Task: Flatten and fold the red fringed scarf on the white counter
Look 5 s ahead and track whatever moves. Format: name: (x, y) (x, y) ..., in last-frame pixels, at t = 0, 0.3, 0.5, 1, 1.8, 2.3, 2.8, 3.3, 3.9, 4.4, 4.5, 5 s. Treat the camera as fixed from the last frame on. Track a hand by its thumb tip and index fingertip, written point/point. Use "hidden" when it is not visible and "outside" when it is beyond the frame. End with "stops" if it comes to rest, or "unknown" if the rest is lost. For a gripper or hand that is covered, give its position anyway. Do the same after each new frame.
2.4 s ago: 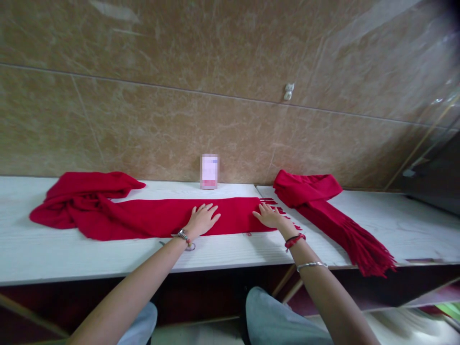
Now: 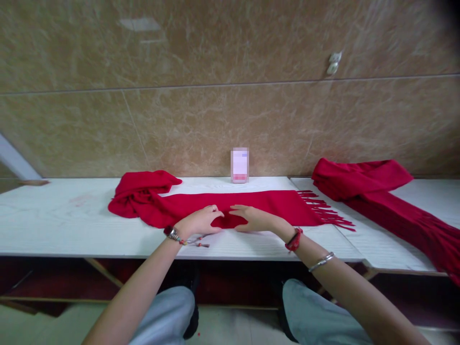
left hand: (221, 226)/(225, 216) (212, 221)/(223, 221) (218, 220)/(223, 218) (219, 219)/(222, 220) (213, 231)/(230, 230) (225, 215)/(226, 206) (228, 218)/(224, 207) (230, 214)/(226, 203) (234, 202)/(229, 195) (230, 201)/(224, 192) (222, 201)/(216, 192) (198, 214)/(197, 205)
right hand: (235, 229)/(228, 212) (245, 223)/(231, 220) (244, 219)/(234, 215) (241, 220)/(239, 221) (248, 227)/(234, 230) (233, 217)/(231, 204) (259, 221)/(254, 216) (281, 206)/(274, 202) (273, 200)/(270, 194) (268, 190)/(268, 183) (251, 195)/(250, 186) (228, 219)/(223, 213)

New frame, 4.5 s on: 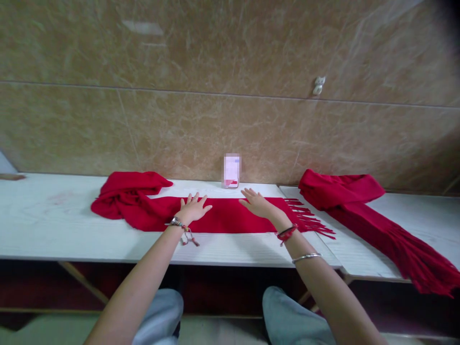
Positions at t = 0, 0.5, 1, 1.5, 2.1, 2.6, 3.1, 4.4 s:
red fringed scarf: (212, 213) (212, 213) (194, 213) (194, 214) (197, 215) (203, 211) stops
left hand: (212, 206)/(206, 197) (187, 219)/(187, 209) (158, 221)/(168, 222) (153, 226)/(163, 227) (138, 225)/(153, 225) (175, 227)/(182, 225) (187, 226)/(186, 214) (176, 207)/(178, 204)
right hand: (240, 201)/(241, 192) (216, 225)/(212, 219) (216, 225)/(212, 218) unknown

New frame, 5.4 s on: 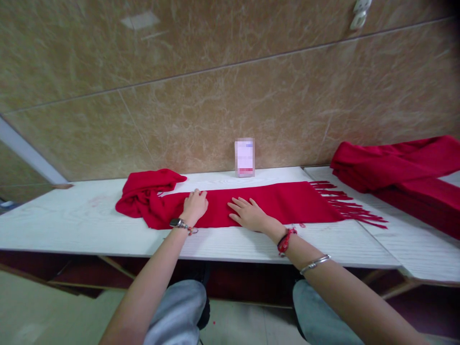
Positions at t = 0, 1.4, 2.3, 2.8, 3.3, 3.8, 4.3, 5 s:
left hand: (204, 200)/(204, 195) (215, 209)/(214, 199) (231, 204)/(229, 194) (230, 204)/(228, 195) (235, 197)/(232, 190) unknown
right hand: (230, 215)/(228, 204) (224, 223)/(220, 212) (243, 210)/(239, 202) (305, 200)/(296, 199) (252, 199)/(249, 191) (297, 191)/(293, 188) (245, 203)/(246, 190) (237, 212)/(238, 198)

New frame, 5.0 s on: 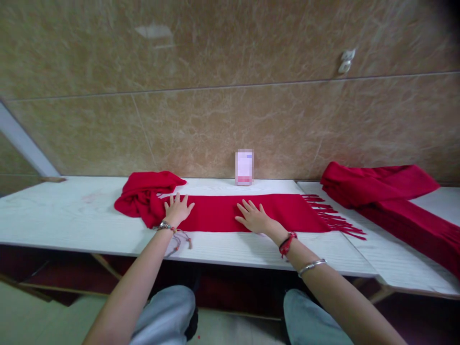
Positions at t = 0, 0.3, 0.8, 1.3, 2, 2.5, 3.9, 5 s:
red fringed scarf: (214, 213) (214, 213) (214, 213) (214, 213) (214, 213) (230, 206) (230, 210) (210, 209)
right hand: (235, 218)/(236, 206) (230, 224)/(227, 214) (228, 231)/(226, 217) (235, 232)/(227, 226) (274, 233)/(258, 226) (269, 229)/(256, 221) (258, 227)/(257, 226) (241, 228)/(243, 224)

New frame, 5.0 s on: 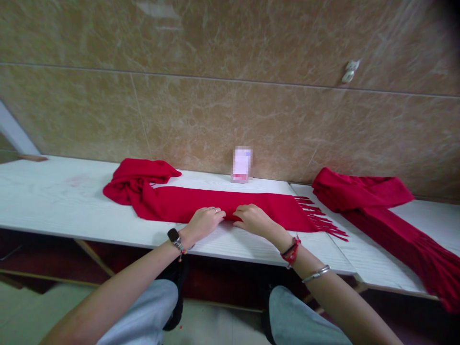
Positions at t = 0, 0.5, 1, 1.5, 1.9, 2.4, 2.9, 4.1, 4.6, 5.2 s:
red fringed scarf: (208, 199) (207, 199) (206, 199) (206, 199) (204, 198) (201, 197) (198, 196) (195, 198) (222, 205) (222, 205)
left hand: (221, 218)/(222, 219) (213, 218)/(215, 218) (208, 216)/(208, 217) (204, 214)/(204, 215) (200, 213)/(202, 213) (192, 212)/(195, 213) (187, 212)/(189, 211) (183, 218)/(186, 220) (180, 229)/(194, 226) (216, 211)/(216, 196)
right hand: (234, 222)/(236, 219) (230, 221)/(230, 219) (221, 220)/(225, 218) (214, 218)/(218, 215) (210, 215)/(214, 214) (204, 216)/(208, 214) (198, 216)/(204, 213) (196, 222)/(197, 222) (233, 232)/(223, 226) (227, 229)/(224, 214)

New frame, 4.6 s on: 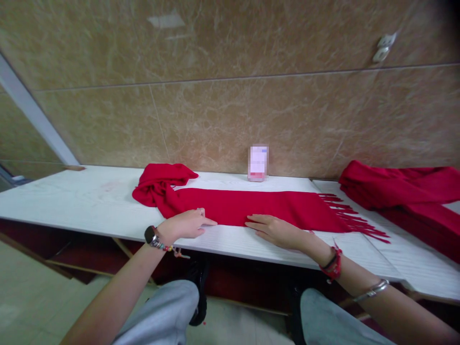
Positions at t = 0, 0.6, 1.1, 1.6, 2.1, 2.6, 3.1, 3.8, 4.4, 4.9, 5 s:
red fringed scarf: (224, 206) (224, 206) (224, 206) (224, 206) (224, 206) (235, 199) (236, 196) (394, 172) (346, 205) stops
left hand: (203, 228)/(216, 225) (237, 210)/(235, 195) (240, 203)/(235, 193) (236, 202)/(232, 193) (225, 195)/(227, 189) (234, 191)/(233, 192) (236, 186)/(234, 189) unknown
right hand: (256, 232)/(244, 225) (249, 228)/(244, 212) (248, 204)/(249, 193) (299, 207)/(293, 204) (259, 211)/(256, 203) (245, 222)/(240, 222) (243, 217)/(241, 219) (319, 194)/(303, 188) (360, 219)/(346, 216) (353, 219)/(337, 214) (352, 218)/(335, 215)

